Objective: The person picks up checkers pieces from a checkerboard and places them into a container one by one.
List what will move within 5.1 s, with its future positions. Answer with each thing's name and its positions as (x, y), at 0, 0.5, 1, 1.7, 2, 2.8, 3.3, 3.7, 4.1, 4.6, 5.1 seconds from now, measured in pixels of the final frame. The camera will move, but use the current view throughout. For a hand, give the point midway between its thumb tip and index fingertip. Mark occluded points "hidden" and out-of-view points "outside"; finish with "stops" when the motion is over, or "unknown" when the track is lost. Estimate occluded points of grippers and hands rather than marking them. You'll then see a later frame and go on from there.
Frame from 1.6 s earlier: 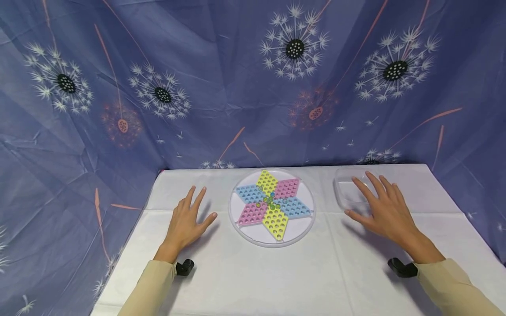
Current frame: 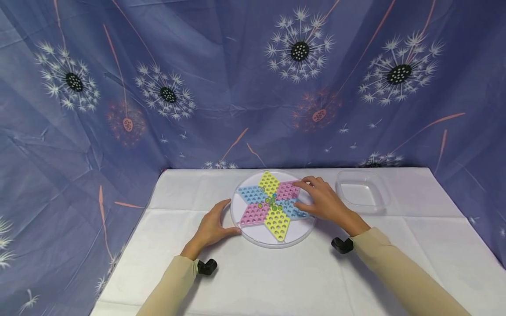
dark glass marble: (287, 203) (287, 203) (287, 203) (288, 202) (288, 202) (289, 200) (292, 186) (292, 178) (292, 178) (294, 177) (319, 176)
right hand: (298, 195) (294, 200) (293, 204) (293, 203) (293, 203) (294, 203) (297, 188) (298, 181) (298, 181) (300, 180) (325, 177)

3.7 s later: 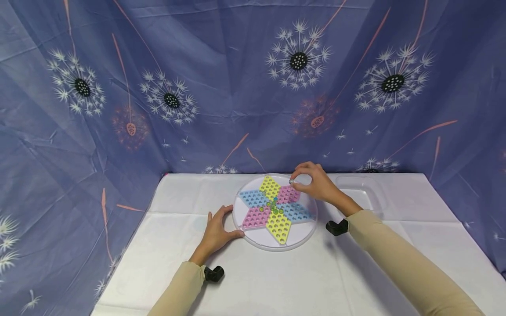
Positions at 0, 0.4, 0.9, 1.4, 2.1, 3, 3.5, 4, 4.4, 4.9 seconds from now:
dark glass marble: (291, 182) (291, 182) (294, 181) (319, 179) (348, 179) (343, 186) (343, 188) (351, 203) stops
right hand: (297, 184) (297, 184) (299, 184) (323, 181) (354, 180) (350, 188) (349, 191) (349, 187) (349, 187) (347, 181)

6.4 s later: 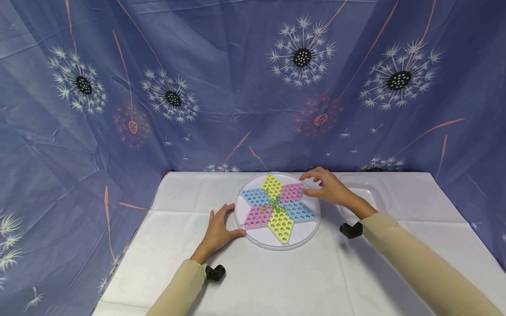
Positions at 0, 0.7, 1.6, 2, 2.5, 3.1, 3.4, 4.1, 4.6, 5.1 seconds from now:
yellow-green glass marble: (283, 210) (283, 210) (283, 210) (283, 209) (284, 209) (283, 209) (287, 201) (287, 191) (289, 190) (306, 185)
right hand: (306, 187) (292, 196) (287, 211) (287, 212) (288, 212) (290, 210) (292, 204) (291, 192) (293, 192) (311, 186)

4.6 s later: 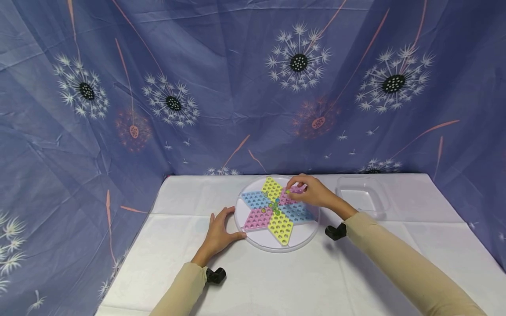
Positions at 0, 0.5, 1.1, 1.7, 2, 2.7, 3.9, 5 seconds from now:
yellow-green glass marble: (288, 191) (305, 186) (333, 181) (348, 180) (350, 182) (347, 188) (344, 191) hidden
right hand: (292, 194) (309, 187) (337, 182) (354, 181) (355, 182) (351, 190) (349, 193) (349, 187)

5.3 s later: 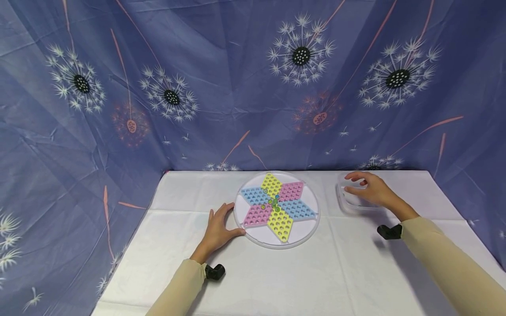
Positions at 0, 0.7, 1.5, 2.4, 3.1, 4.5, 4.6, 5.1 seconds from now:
right hand: (349, 183) (344, 179) (320, 177) (295, 182) (285, 186) (282, 199) stops

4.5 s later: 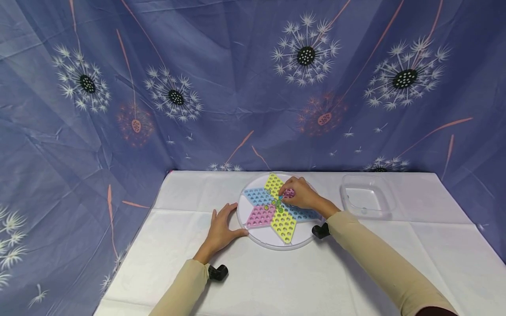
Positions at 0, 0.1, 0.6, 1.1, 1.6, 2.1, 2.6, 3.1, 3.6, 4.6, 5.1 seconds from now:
blue glass marble: (281, 197) (281, 198) (282, 197) (285, 193) (288, 191) (290, 187) (309, 180) (337, 176) (353, 178) (353, 185) (353, 186)
right hand: (285, 200) (285, 200) (285, 199) (291, 194) (293, 192) (296, 190) (315, 182) (343, 178) (358, 180) (357, 186) (357, 187)

